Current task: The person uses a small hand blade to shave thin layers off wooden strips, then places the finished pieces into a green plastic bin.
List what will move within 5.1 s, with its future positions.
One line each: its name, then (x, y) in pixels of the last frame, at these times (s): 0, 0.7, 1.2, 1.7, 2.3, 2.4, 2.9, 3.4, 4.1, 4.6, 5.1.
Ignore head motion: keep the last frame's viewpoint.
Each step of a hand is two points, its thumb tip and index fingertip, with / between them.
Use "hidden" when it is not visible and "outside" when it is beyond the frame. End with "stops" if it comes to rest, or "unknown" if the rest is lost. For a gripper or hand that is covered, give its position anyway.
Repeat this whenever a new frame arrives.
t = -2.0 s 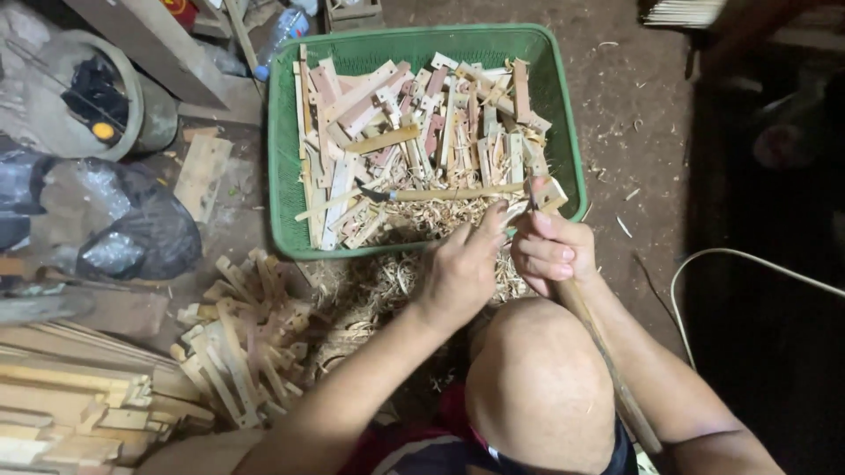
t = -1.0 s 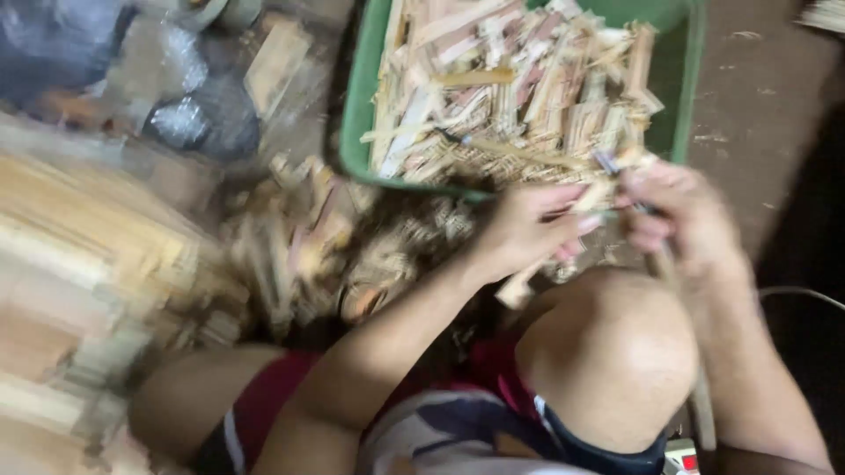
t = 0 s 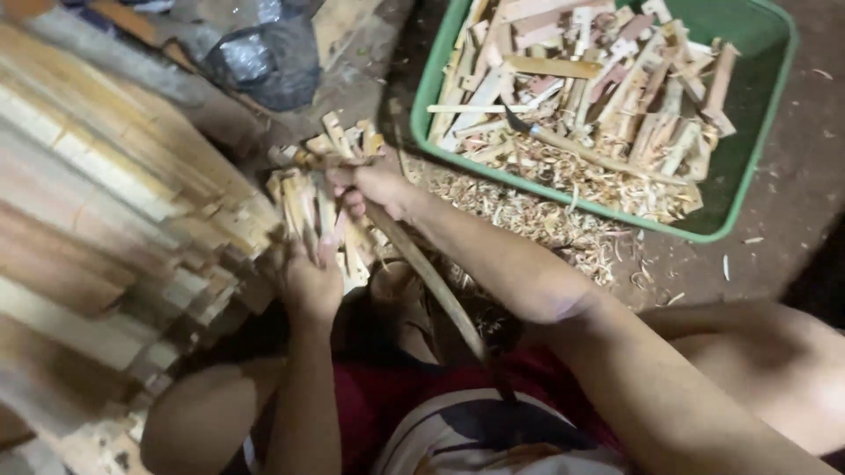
long-handled carving knife: (420, 264) (564, 175) (580, 179) (618, 155) (620, 165) (618, 184) outside (778, 332) (811, 336) (799, 332) (795, 339)
pale notched wooden strip: hidden hidden hidden (612, 59) (554, 128) (539, 131) (649, 121) (681, 174) (670, 167) (645, 191) (747, 211)
left hand: (327, 237)/(300, 235) (508, 183)/(495, 172) (554, 156)/(544, 155) (520, 121)/(523, 125) (533, 190)/(526, 195) (551, 164)/(549, 151) (666, 138)/(673, 135) (836, 211)/(725, 186) (776, 208)/(727, 175) (717, 212)/(710, 196) (701, 233)/(669, 264)
right hand: (333, 183)/(333, 183) (563, 93)/(568, 105) (582, 122)/(601, 130) (613, 69)/(611, 86) (599, 52)/(601, 94) (578, 75)/(594, 112) outside (797, 204)/(762, 175) (838, 212)/(816, 172) (808, 211)/(783, 171) (820, 215)/(794, 193)

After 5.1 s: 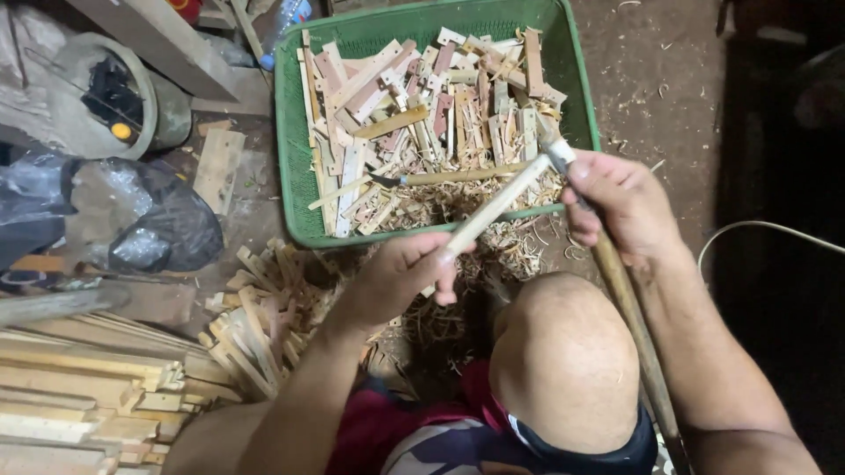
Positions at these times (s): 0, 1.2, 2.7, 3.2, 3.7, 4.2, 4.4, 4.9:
long-handled carving knife: (619, 284) (611, 282) (612, 283) (594, 296) (604, 294) (604, 281) (609, 294) (607, 286)
pale notched wooden strip: (491, 214) (493, 203) (412, 203) (479, 244) (471, 258) (488, 168) (510, 163) (467, 247)
left hand: (458, 253)/(465, 281) (465, 248)/(476, 235) (417, 214)/(418, 186) (515, 192)/(514, 183) (517, 207)/(517, 198) (473, 227)/(477, 219) (482, 224)/(491, 222) (433, 301)/(455, 300)
right hand: (575, 175)/(557, 162) (543, 191)/(525, 182) (556, 177)/(546, 207) (522, 201)/(498, 177) (525, 195)/(504, 173) (543, 189)/(527, 185) (517, 205)/(501, 167) (531, 199)/(512, 173)

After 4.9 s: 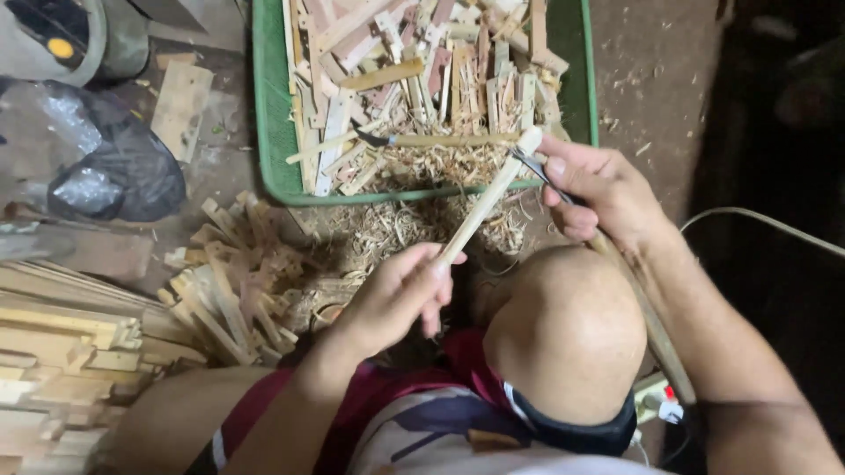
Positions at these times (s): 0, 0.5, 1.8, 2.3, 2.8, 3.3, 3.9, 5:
long-handled carving knife: (618, 264) (622, 280) (617, 286) (613, 274) (615, 281) (610, 280) (610, 272) (619, 282)
pale notched wooden strip: (481, 211) (499, 190) (507, 206) (521, 139) (507, 137) (484, 196) (495, 189) (499, 181)
left hand: (441, 265)/(458, 266) (460, 238)/(468, 218) (547, 198)/(522, 233) (502, 194)/(507, 182) (498, 192)/(500, 205) (482, 217)/(486, 219) (473, 242)/(486, 214) (541, 191)/(503, 210)
right hand: (552, 166)/(532, 137) (543, 188)/(520, 159) (560, 163)/(546, 128) (531, 175)/(523, 126) (525, 177)/(513, 129) (522, 193)/(495, 168) (529, 178)/(509, 186) (533, 176)/(515, 143)

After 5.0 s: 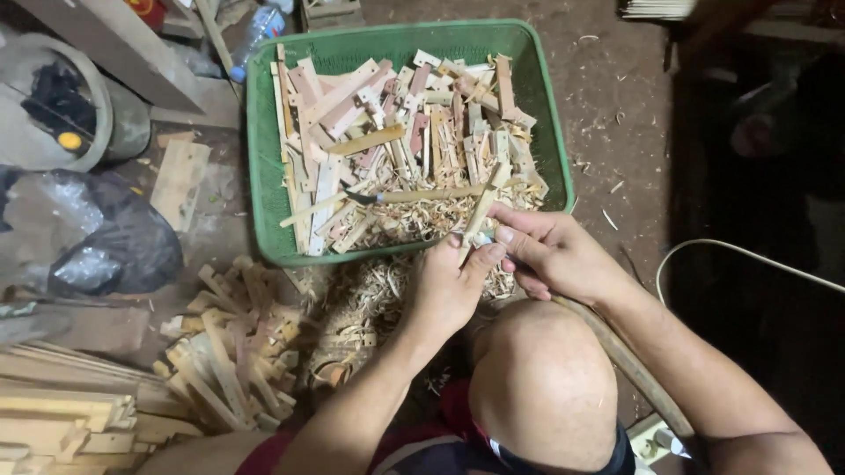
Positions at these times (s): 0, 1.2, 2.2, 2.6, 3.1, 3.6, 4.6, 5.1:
long-handled carving knife: (594, 323) (590, 323) (592, 314) (588, 324) (587, 323) (578, 324) stops
pale notched wooden strip: (470, 240) (476, 247) (454, 219) (475, 247) (476, 243) (447, 285) (470, 245) (462, 242)
left hand: (508, 247)/(478, 265) (516, 246)/(486, 275) (444, 260)/(452, 254) (451, 295)/(461, 279) (497, 254)/(474, 283) (460, 296)/(449, 324) (470, 280)/(470, 250) (452, 279)/(460, 239)
right hand: (501, 233)/(482, 204) (509, 230)/(488, 200) (537, 212)/(516, 192) (508, 250)/(524, 169) (502, 244)/(519, 161) (502, 246)/(479, 212) (500, 253)/(514, 165) (484, 248)/(503, 153)

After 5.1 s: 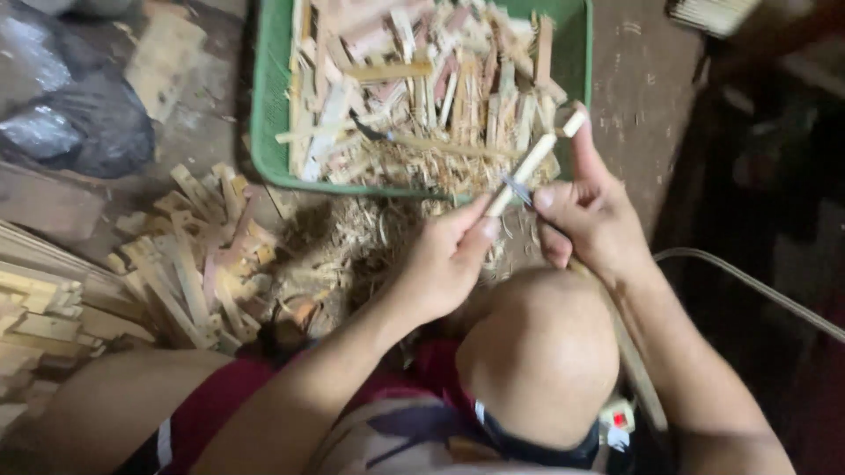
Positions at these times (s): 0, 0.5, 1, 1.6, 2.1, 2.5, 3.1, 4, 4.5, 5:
long-handled carving knife: (602, 293) (602, 284) (614, 306) (611, 298) (618, 299) (607, 298) (612, 295) (609, 304) (611, 296) (615, 298)
pale notched wooden strip: (510, 190) (503, 188) (515, 167) (494, 203) (515, 191) (480, 235) (490, 217) (532, 169) (500, 215) (504, 201)
left hand: (492, 225)/(504, 187) (485, 229)/(507, 217) (503, 204)/(518, 194) (468, 247)/(491, 253) (484, 273)/(498, 267) (464, 285)/(485, 259) (449, 256)/(455, 238) (501, 224)/(508, 188) (430, 228)/(454, 269) (447, 251)/(460, 236)
right hand: (535, 200)/(575, 107) (538, 194)/(550, 115) (539, 203)/(526, 159) (546, 195)/(526, 169) (552, 197)/(531, 175) (551, 202)/(536, 158) (578, 181)/(558, 166) (538, 204)/(518, 166) (582, 182)/(570, 194) (560, 177)/(545, 193)

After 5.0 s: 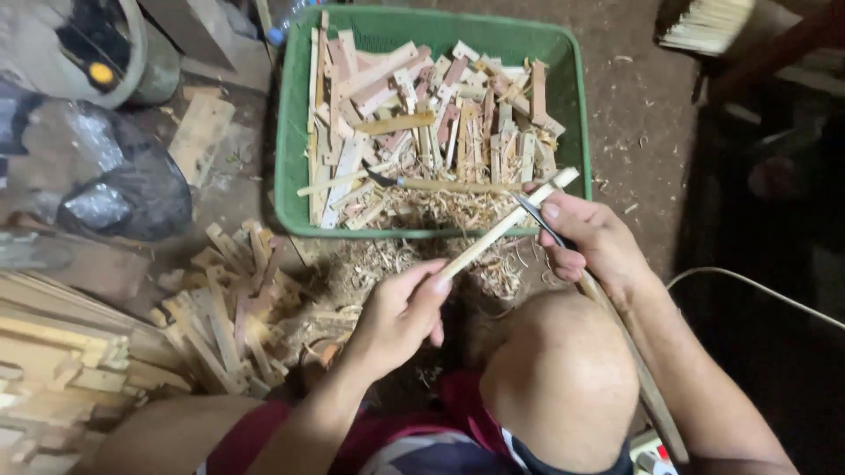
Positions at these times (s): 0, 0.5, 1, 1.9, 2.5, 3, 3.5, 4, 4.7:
long-handled carving knife: (610, 314) (590, 301) (489, 189) (340, 335) (419, 203) (430, 171) (446, 124) (449, 262) (492, 359)
pale notched wooden strip: (499, 230) (490, 252) (405, 211) (236, 312) stops
yellow-brown wooden strip: (393, 124) (393, 124) (393, 124) (393, 124) (393, 124) (382, 125) (376, 85) (304, 186) (268, 257)
left hand: (443, 281)/(457, 266) (479, 270)/(494, 266) (400, 282)/(403, 268) (304, 300)/(305, 300) (372, 216)/(361, 201) (367, 176)/(362, 172) (327, 149)/(328, 139) (327, 202)/(327, 212) (393, 255)/(355, 247)
right hand: (544, 204)/(531, 220) (529, 207)/(525, 227) (409, 138)/(427, 172) (224, 255)/(222, 256) (397, 130)/(402, 140) (401, 103)/(415, 108) (406, 48)/(421, 44) (372, 142)/(376, 189) (418, 251)/(397, 207)

